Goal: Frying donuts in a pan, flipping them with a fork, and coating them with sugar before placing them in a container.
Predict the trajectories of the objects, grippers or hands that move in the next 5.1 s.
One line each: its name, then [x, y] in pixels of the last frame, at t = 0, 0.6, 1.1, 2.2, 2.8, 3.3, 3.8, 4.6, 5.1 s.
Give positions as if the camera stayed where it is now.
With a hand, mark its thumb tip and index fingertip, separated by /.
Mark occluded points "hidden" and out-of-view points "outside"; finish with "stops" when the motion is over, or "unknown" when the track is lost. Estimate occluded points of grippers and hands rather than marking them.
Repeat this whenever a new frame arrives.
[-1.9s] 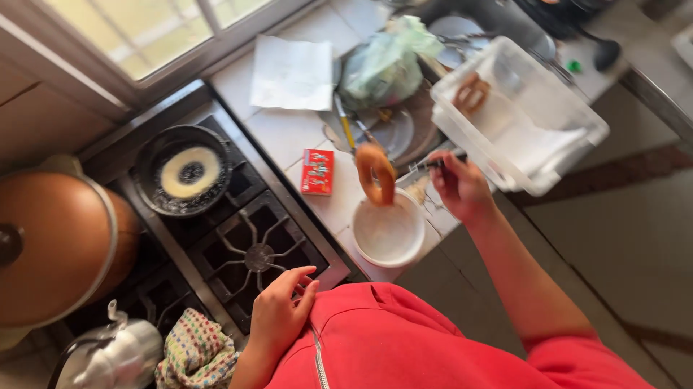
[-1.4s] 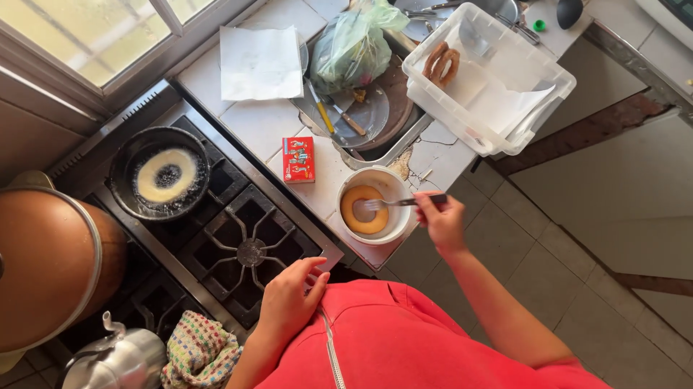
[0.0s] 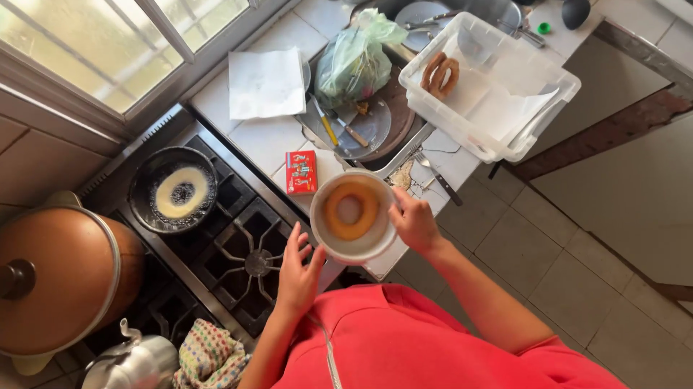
golden fried donut: [351, 210] [355, 210] [349, 215] [344, 224] [338, 189] [344, 191] [344, 228] [337, 216] [350, 234]
white plastic bowl: [354, 216] [351, 208] [353, 220] [344, 217] [339, 193] [350, 181] [341, 222] [351, 231] [361, 233]
left hand: [322, 250]/[298, 227] [308, 224]/[313, 209] [307, 222]/[321, 212] [309, 235]/[318, 224] [274, 236]/[303, 229] [267, 235]/[296, 228] [309, 235]/[311, 220] [308, 233]/[324, 220] [310, 239]/[324, 211]
right hand: [394, 203]/[394, 186] [395, 199]/[390, 180] [391, 202]/[386, 182] [388, 212]/[387, 203] [383, 190]/[375, 171] [383, 196]/[386, 172] [359, 200]/[362, 171] [353, 218]/[362, 212] [394, 215]/[402, 179]

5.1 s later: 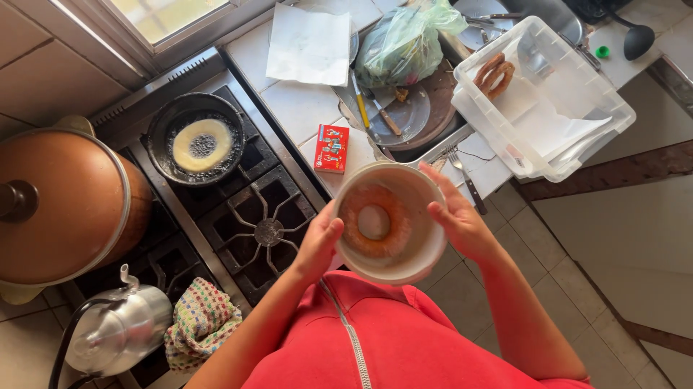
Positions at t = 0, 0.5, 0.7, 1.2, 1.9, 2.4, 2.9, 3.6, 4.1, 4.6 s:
golden fried donut: [375, 221] [409, 188] [381, 188] [379, 168] [362, 172] [368, 199] [389, 195] [462, 156] [481, 119] [522, 136]
white plastic bowl: [390, 223] [412, 181] [387, 189] [383, 161] [360, 173] [378, 191] [392, 186] [455, 152] [461, 143] [477, 139]
left hand: [339, 219]/[353, 193] [299, 204]/[328, 199] [301, 205]/[329, 201] [308, 214]/[330, 211] [294, 218]/[320, 209] [306, 228]/[323, 206] [349, 213]/[357, 187] [429, 160]/[419, 145] [429, 152]/[426, 143] [444, 155]/[437, 143]
right hand: [423, 210]/[436, 175] [457, 190]/[444, 176] [435, 189]/[426, 177] [429, 182]/[414, 173] [408, 186]/[399, 171] [418, 211]/[411, 191] [429, 201]/[422, 181] [464, 142]/[471, 120] [489, 121]/[498, 110] [543, 137]/[567, 143]

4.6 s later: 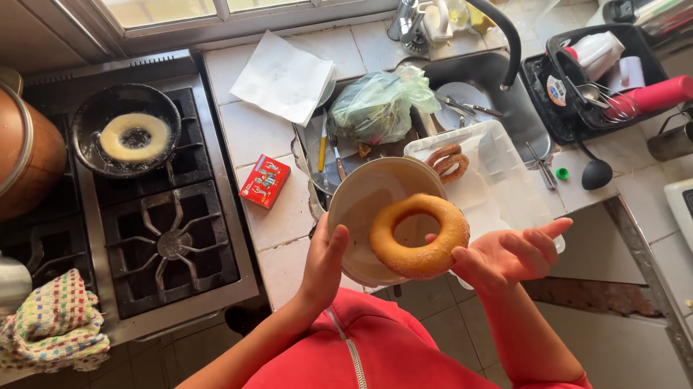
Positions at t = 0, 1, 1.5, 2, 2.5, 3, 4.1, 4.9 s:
golden fried donut: [418, 234] [367, 230] [364, 186] [368, 195] [352, 194] [333, 195] [368, 207] [361, 206]
white plastic bowl: [384, 220] [383, 226] [368, 193] [364, 189] [357, 183] [343, 196] [373, 199] [363, 206]
left hand: [338, 227]/[351, 211] [311, 204]/[344, 207] [276, 207]/[310, 206] [277, 214]/[310, 209] [275, 215]/[287, 204] [278, 215]/[297, 190] [304, 224]/[322, 205] [333, 221]/[333, 210]
right hand: [439, 242]/[454, 257] [407, 197]/[393, 176] [419, 194]/[419, 166] [406, 198]/[409, 169] [396, 188]/[401, 162] [393, 197]/[395, 169] [412, 211]/[424, 186] [349, 237]/[366, 228]

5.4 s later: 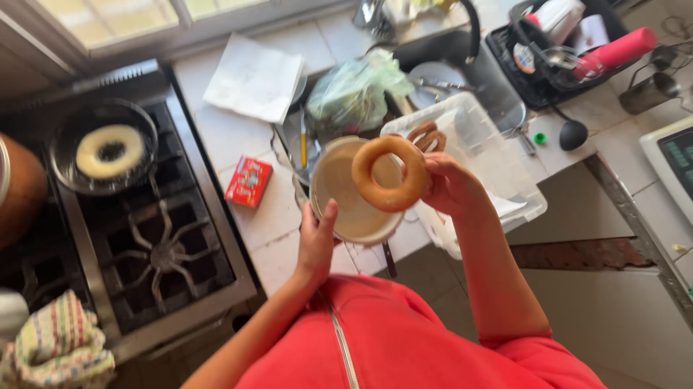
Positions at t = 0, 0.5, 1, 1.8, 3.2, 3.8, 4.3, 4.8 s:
golden fried donut: [390, 173] [433, 180] [384, 183] [343, 216] [295, 225] [301, 216] [311, 207] [345, 205]
white plastic bowl: [357, 192] [371, 191] [374, 192] [354, 201] [295, 231] [303, 213] [313, 215] [354, 208]
left hand: [329, 204]/[332, 200] [351, 205]/[345, 197] [336, 191]/[344, 189] [305, 194]/[330, 193] [269, 187]/[280, 195] [283, 167]/[286, 178] [303, 160]/[300, 177] [310, 179]/[329, 187]
right hand: [431, 162]/[412, 168] [481, 173]/[454, 175] [398, 197]/[396, 194] [346, 232]/[356, 216] [407, 187]/[407, 186] [427, 179]/[426, 177] [433, 171]/[434, 170] [382, 213]/[384, 191]

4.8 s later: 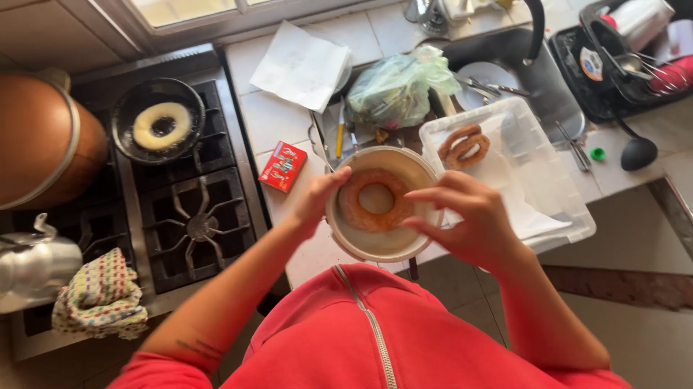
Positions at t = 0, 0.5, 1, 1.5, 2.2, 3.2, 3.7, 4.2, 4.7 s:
golden fried donut: [375, 200] [380, 212] [421, 174] [512, 146] [465, 162] [465, 159] [465, 159] [465, 159] hidden
white plastic bowl: [383, 204] [398, 214] [395, 208] [375, 188] [373, 196] [303, 209] [315, 248] [367, 322] outside
left hand: [343, 171]/[361, 181] [360, 188]/[373, 198] [352, 189]/[369, 194] [352, 197]/[347, 190] [346, 207]/[341, 199] [269, 233]/[286, 232] [280, 239]/[294, 241] [338, 296]/[352, 275] outside
right hand: [412, 214]/[417, 191] [404, 236]/[404, 225] [463, 164]/[439, 170] [534, 150]/[527, 157] [475, 159]/[462, 166] [416, 200]/[406, 187] [321, 244]/[320, 229] [371, 324]/[380, 323] outside

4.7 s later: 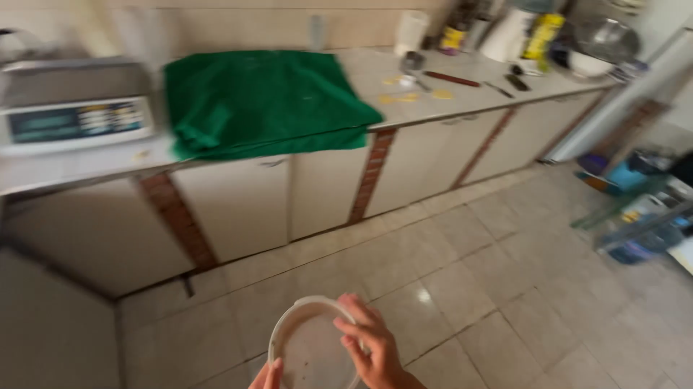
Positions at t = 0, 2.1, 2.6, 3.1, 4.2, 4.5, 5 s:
white plastic bowl: [317, 348] hidden hidden [382, 54] [411, 62] [398, 58] [404, 51]
sugar canister with red lid: hidden outside outside [430, 39] [437, 31] [434, 43] [442, 11]
right hand: [343, 336]/[339, 319] outside outside [439, 49]/[457, 25] [447, 42]/[439, 22] [443, 49]/[450, 29] [435, 20]/[426, 4]

